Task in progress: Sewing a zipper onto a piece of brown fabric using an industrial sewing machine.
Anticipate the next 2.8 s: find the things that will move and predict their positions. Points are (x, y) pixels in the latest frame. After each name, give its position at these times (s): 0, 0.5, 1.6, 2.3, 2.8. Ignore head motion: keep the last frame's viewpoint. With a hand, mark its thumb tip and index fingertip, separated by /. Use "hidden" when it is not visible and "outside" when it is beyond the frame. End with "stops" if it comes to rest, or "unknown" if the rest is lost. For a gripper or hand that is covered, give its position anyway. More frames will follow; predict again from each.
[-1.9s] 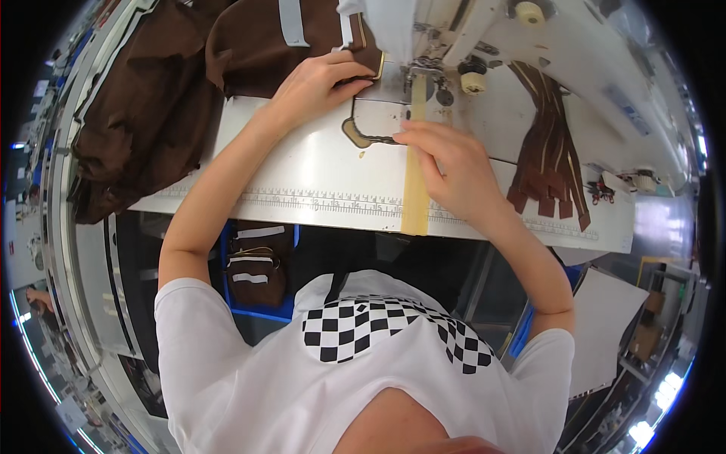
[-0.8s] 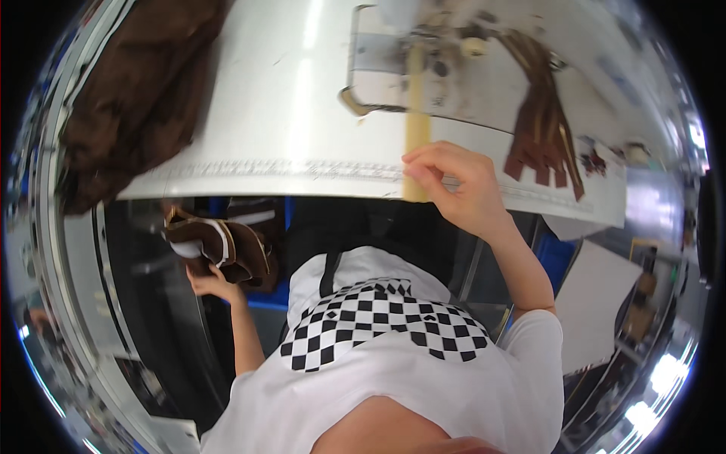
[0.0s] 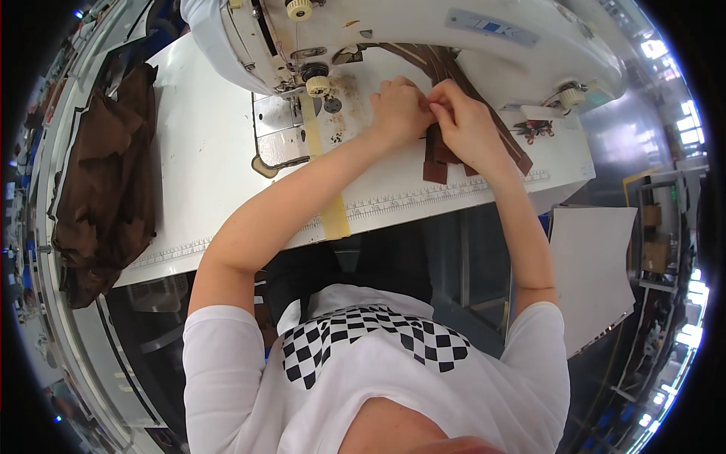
brown zipper with gold teeth: (438, 131) (412, 123) (361, 149) (360, 213) (322, 226)
left hand: (432, 113)/(420, 106) (406, 99)/(408, 104) (341, 233)/(344, 204) (335, 195)/(323, 179) (317, 229)/(302, 229)
right hand: (438, 103)/(437, 101) (423, 108)/(429, 92) (383, 78)/(382, 70) (364, 146)/(351, 139) (313, 235)/(327, 228)

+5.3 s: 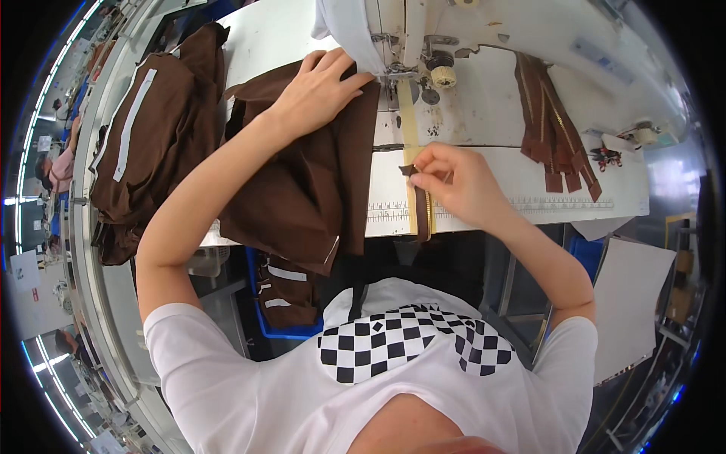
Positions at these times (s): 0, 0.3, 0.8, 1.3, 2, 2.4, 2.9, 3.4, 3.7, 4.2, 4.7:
brown zipper with gold teeth: (421, 210) (417, 185) (417, 182) (418, 182) (411, 177) (407, 181) (405, 176) (402, 190) (408, 183) (403, 170) (400, 133)
brown fabric piece with pale stripes: (304, 170) (319, 194) (339, 194) (341, 194) (332, 188) (329, 181) (323, 164) (314, 164) (309, 141) (319, 145) (319, 108)
left hand: (350, 87)/(366, 71) (368, 107)/(361, 101) (388, 106)/(389, 99) (391, 108)/(388, 100) (385, 97)/(378, 81) (379, 91)/(374, 65) (388, 260)/(382, 246) (364, 238)/(375, 229) (342, 221)/(350, 210) (385, 232)/(389, 225) (388, 174)/(391, 165)
right hand: (417, 179)/(415, 167) (408, 119)/(408, 119) (403, 110)/(401, 112) (404, 109)/(400, 110) (409, 139)/(400, 112) (474, 70)/(473, 64) (427, 237)/(411, 218) (422, 237)/(411, 228) (431, 240)/(418, 230) (425, 234)/(418, 225) (422, 187)/(411, 180)

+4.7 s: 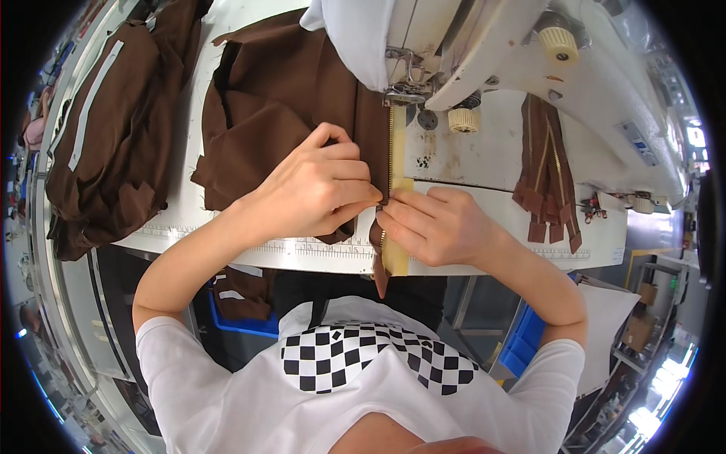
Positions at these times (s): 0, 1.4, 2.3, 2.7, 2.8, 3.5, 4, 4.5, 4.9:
brown zipper with gold teeth: (387, 165) (401, 179) (403, 185) (394, 154) (386, 161) (398, 192) (394, 237) (388, 218) (388, 215)
brown fabric piece with pale stripes: (295, 113) (269, 51) (260, 39) (297, 45) (289, 33) (233, 119) (267, 197) (282, 180) (284, 177)
left hand: (364, 205)/(369, 197) (345, 114)/(368, 110) (333, 96)/(361, 93) (314, 12)/(340, 4) outside (271, 217)/(283, 201) (349, 138)/(359, 120) (351, 130)/(362, 120) (336, 129)/(367, 123)
right hand: (400, 223)/(388, 214) (417, 156)/(397, 149) (391, 162)/(389, 145) (388, 189)/(394, 156) (381, 214)/(384, 181) (351, 304)/(355, 290) (379, 203)/(362, 188) (393, 178)/(381, 163) (387, 180)/(377, 164)

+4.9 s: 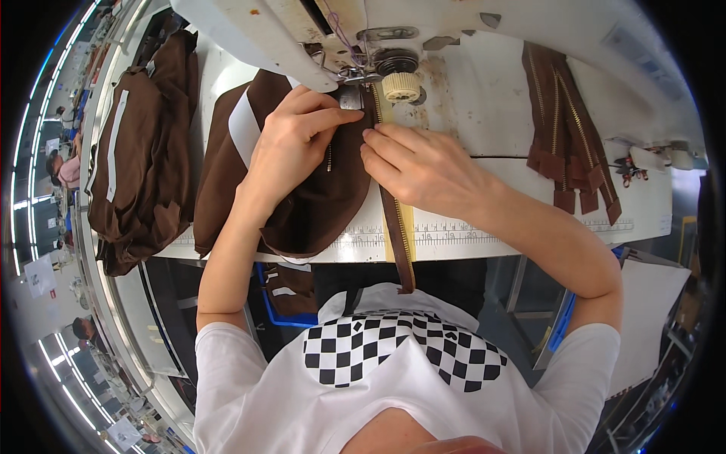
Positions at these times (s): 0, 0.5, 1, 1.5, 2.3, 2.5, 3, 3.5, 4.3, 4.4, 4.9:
brown zipper with gold teeth: (391, 199) (390, 199) (392, 197) (391, 184) (379, 175) (387, 170) (389, 177) (376, 140) (371, 95) (373, 100) (368, 93)
brown fabric piece with pale stripes: (293, 176) (291, 175) (283, 171) (270, 145) (219, 141) (245, 181) (263, 170) (260, 140) (250, 89) (245, 95) (240, 86)
left hand: (330, 123)/(356, 111) (335, 122)/(361, 110) (341, 132)/(363, 110) (348, 114)/(363, 96) (216, 94)/(214, 82) (358, 253)/(351, 252) (356, 278)/(364, 269) (362, 221)/(365, 212) (358, 125)/(361, 117) (359, 124)/(363, 114) (359, 119)/(366, 110)
right hand: (390, 163)/(375, 149) (391, 157)/(390, 155) (394, 159)/(388, 145) (389, 138)/(378, 113) (408, 270)/(392, 257) (409, 274)/(399, 257) (416, 276)/(403, 265) (402, 225)/(398, 215) (409, 135)/(392, 122) (411, 129)/(394, 118) (412, 126)/(394, 116)

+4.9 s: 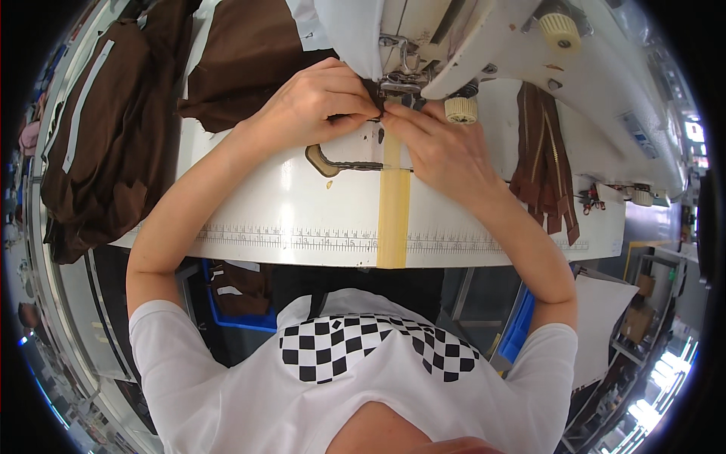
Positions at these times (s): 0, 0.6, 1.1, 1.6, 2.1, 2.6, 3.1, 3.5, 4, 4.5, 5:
brown zipper with gold teeth: (378, 96) (382, 97) (367, 127) (346, 169) (221, 259) hidden hidden hidden hidden hidden hidden
brown fabric piece with pale stripes: (255, 57) (259, 55) (233, 50) (251, 180) (218, 275) (238, 306) stops
brown zipper with gold teeth: hidden hidden hidden hidden hidden hidden (469, 209) (380, 263) (359, 251) (339, 343) (347, 285)
left hand: (359, 120)/(371, 113) (355, 116)/(370, 109) (338, 91)/(339, 77) (223, 131)/(222, 113) (194, 288)/(173, 283) (291, 300)/(297, 291) (448, 140)/(463, 134) (381, 228)/(388, 209) (342, 212)/(337, 174) (198, 321)/(195, 315) (31, 175)/(29, 190)
right hand: (411, 137)/(395, 124) (419, 129)/(395, 113) (543, 447)/(531, 429) (384, 226)/(342, 201) (365, 231)/(325, 235) (519, 43)/(527, 36) (461, 203)/(449, 236) (414, 247)/(394, 211) (355, 220)/(347, 196) (380, 300)/(352, 273) (353, 272)/(347, 277)

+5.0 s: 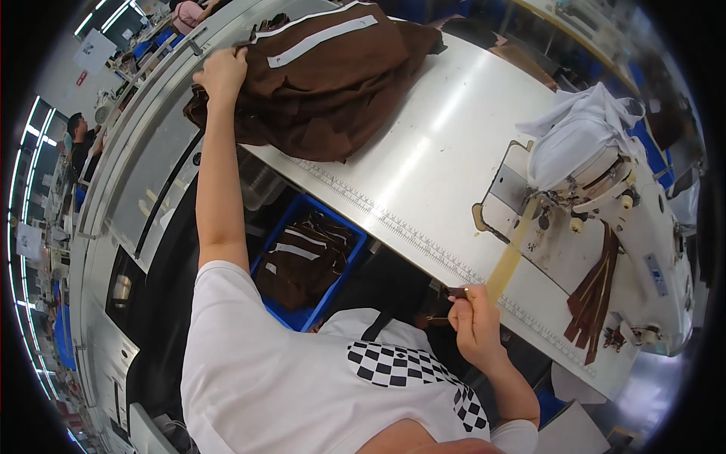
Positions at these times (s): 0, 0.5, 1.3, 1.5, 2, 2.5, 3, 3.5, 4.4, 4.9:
brown zipper with gold teeth: (451, 301) (483, 274) (483, 310) (501, 298) (500, 292) (498, 286) (497, 280) (490, 272) stops
brown fabric piece with pale stripes: (318, 59) (439, 182) (412, 212) (407, 205) (402, 211) (399, 208) (416, 221) (423, 220) (432, 232) (432, 231)
left hand: (255, 30)/(234, 36) (407, 255)/(424, 227) (486, 189)/(482, 184) (491, 170)/(507, 167) (471, 187)/(464, 165) (460, 177)/(466, 164) (484, 197)/(486, 190) (510, 191)/(508, 180) (519, 204)/(521, 199) (516, 205)/(517, 201)
right hand: (463, 294)/(454, 296) (482, 281)/(480, 263) (486, 297)/(479, 278) (510, 275)/(503, 261) (459, 279)/(445, 254) (438, 275)/(425, 238) (505, 240)/(496, 234) (506, 221)/(507, 222) (525, 213)/(521, 213) (523, 215)/(519, 213)

